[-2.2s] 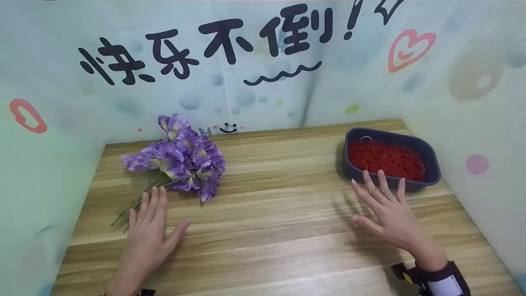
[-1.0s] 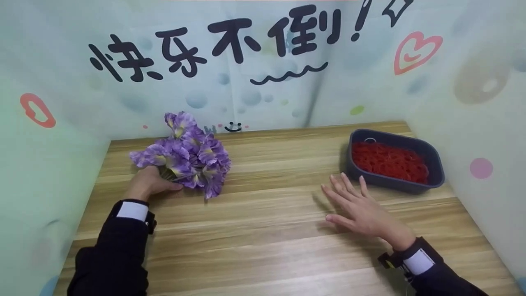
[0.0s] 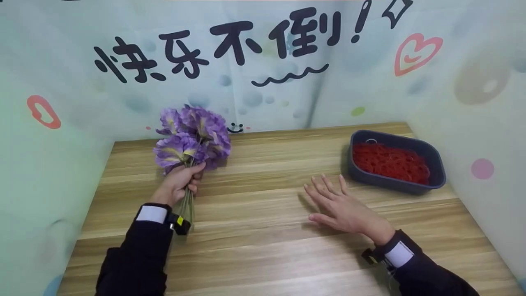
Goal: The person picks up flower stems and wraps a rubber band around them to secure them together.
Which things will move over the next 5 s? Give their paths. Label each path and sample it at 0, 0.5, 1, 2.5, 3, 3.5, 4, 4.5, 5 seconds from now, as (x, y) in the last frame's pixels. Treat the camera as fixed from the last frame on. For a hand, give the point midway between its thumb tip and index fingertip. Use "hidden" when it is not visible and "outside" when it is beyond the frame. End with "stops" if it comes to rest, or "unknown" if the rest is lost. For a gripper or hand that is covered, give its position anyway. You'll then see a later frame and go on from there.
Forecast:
bunch of purple flowers: (192, 150) (197, 138) (217, 157) (216, 172) (214, 170) (213, 169) (197, 169) (185, 170) (184, 170)
left hand: (201, 162) (218, 153) (249, 165) (245, 169) (240, 169) (237, 170) (225, 166) (215, 164) (214, 164)
right hand: (306, 196) (289, 187) (267, 193) (283, 205) (279, 209) (277, 209) (282, 211) (322, 180) (360, 149)

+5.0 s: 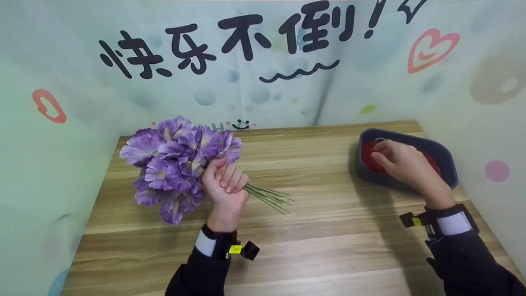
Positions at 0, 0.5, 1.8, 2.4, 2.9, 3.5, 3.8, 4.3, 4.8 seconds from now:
red rubber band: hidden hidden hidden (381, 150) (363, 156) (311, 184) (301, 195) (305, 197) (287, 202)
right hand: (370, 148) (371, 156) (378, 150) (382, 140) (366, 148) (316, 176) (305, 185) (307, 188) (287, 193)

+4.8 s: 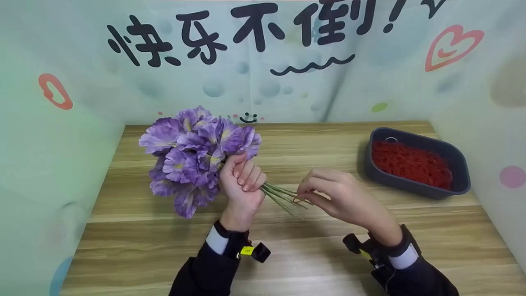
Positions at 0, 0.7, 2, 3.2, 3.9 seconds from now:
bunch of purple flowers: (209, 163) (219, 163) (212, 161) stops
red rubber band: (297, 200) (296, 201) (300, 203) (286, 191) (291, 199)
left hand: (240, 160) (251, 164) (243, 163) (247, 164) (243, 167)
right hand: (298, 190) (292, 186) (294, 191) (291, 180) (279, 197)

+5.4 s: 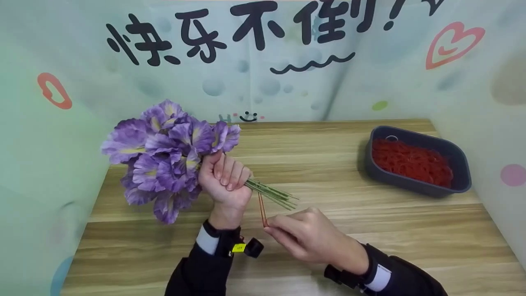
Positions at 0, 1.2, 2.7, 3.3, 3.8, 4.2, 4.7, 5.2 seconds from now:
bunch of purple flowers: (182, 162) (220, 155) (211, 162) (198, 164) (193, 165) (185, 164) stops
red rubber band: (262, 207) (290, 196) (280, 204) (271, 199) (265, 201) stops
left hand: (218, 160) (249, 168) (241, 169) (230, 165) (227, 163) (224, 163) stops
right hand: (265, 225) (299, 174) (279, 197) (262, 207) (262, 214) (263, 218) (263, 223) (266, 221)

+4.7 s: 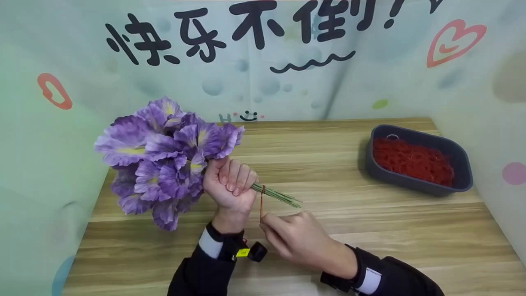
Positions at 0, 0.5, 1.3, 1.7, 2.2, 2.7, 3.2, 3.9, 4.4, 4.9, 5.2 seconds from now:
bunch of purple flowers: (180, 164) (181, 162) (181, 163) (195, 165) (190, 166) (180, 168) (174, 167) (173, 165) (184, 162) (190, 160) (197, 160)
red rubber band: (262, 202) (264, 202) (269, 197) (279, 194) (280, 191) (283, 191) (284, 188) (280, 188) (284, 196) (285, 199) (288, 203)
left hand: (223, 164) (223, 166) (223, 166) (236, 169) (233, 170) (225, 168) (220, 166) (214, 164) (221, 165) (226, 167) (231, 167)
right hand: (263, 222) (266, 220) (276, 207) (287, 194) (291, 188) (310, 192) (319, 190) (313, 182) (308, 193) (306, 195) (302, 197)

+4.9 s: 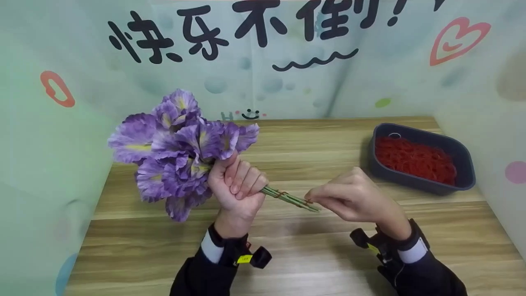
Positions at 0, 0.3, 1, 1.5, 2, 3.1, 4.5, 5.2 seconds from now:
bunch of purple flowers: (193, 158) (201, 157) (212, 159) (201, 158) (200, 161) (201, 159) (211, 155) (246, 125)
red rubber band: (288, 197) (291, 201) (296, 204) (291, 200) (290, 196) (287, 197) (292, 196) (308, 190)
left hand: (229, 165) (235, 165) (247, 169) (237, 167) (238, 165) (240, 165) (250, 156) (287, 165)
right hand: (310, 193) (306, 195) (300, 194) (301, 187) (293, 175) (282, 196) (292, 202) (306, 197)

